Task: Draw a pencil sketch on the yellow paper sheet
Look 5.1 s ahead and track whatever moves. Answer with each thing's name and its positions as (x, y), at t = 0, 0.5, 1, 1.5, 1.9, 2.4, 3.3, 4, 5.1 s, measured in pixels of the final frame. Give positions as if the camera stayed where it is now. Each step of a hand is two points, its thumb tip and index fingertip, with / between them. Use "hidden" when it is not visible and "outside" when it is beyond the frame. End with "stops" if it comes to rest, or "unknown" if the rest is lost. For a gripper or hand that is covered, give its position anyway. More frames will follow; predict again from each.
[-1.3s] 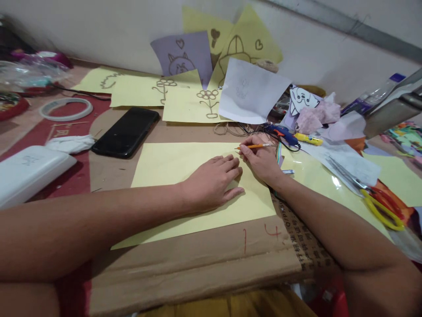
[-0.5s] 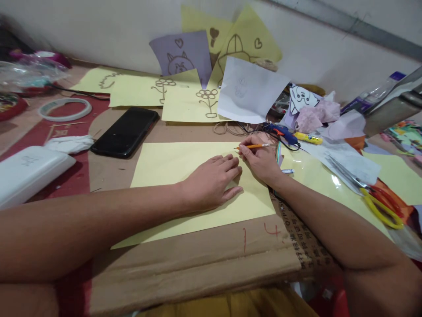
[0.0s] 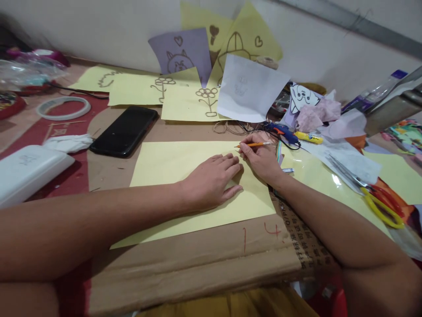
orange pencil: (253, 144) (254, 144) (252, 142) (270, 134) (256, 139) (256, 128) (249, 147) (236, 163) (237, 162)
left hand: (241, 187)/(241, 170) (241, 187)/(240, 174) (240, 183)/(242, 171) (242, 191)/(242, 165) (234, 206)/(231, 171) (224, 189)/(221, 163) (219, 189)/(214, 177) (217, 186)/(216, 180) (217, 186)/(216, 181)
right hand: (240, 144)/(242, 148) (240, 143)/(242, 147) (239, 142)/(241, 146) (253, 131)/(254, 134) (241, 136)/(239, 137) (235, 125)/(234, 127) (232, 145)/(228, 145) (223, 165)/(216, 161) (224, 162)/(217, 153)

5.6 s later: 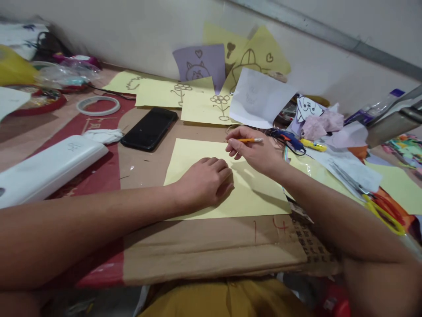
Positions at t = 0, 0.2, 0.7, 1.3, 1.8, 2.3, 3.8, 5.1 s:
orange pencil: (247, 140) (243, 146) (242, 146) (243, 147) (244, 147) (244, 147) (243, 147) (233, 152)
left hand: (231, 184)/(228, 179) (231, 184)/(228, 179) (229, 183)/(229, 176) (230, 184)/(228, 173) (230, 184)/(228, 173) (230, 184)/(228, 173) (231, 190)/(223, 179) (233, 194)/(220, 185)
right hand: (226, 141)/(228, 143) (228, 141)/(232, 146) (230, 142)/(233, 150) (231, 145)/(234, 151) (232, 144)/(235, 151) (232, 144)/(235, 152) (232, 144)/(234, 152) (221, 152)/(224, 157)

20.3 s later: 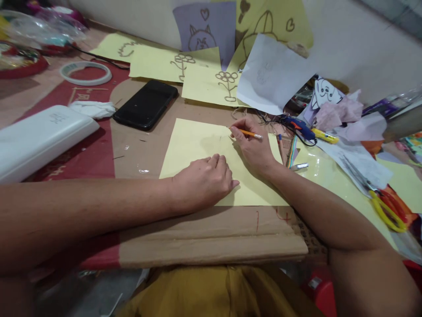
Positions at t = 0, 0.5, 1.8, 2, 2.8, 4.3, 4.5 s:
orange pencil: (247, 133) (311, 124) (237, 139) (236, 131) (239, 131) (242, 133) (240, 138)
small white eraser in a sleeve: (301, 166) (301, 166) (220, 135) (222, 127) (227, 126) (227, 127) (224, 134)
right hand: (230, 128)/(233, 132) (283, 122)/(280, 128) (219, 140)/(222, 139) (221, 134)/(225, 134) (226, 131)/(229, 132) (233, 132)/(232, 133) (229, 136)/(229, 137)

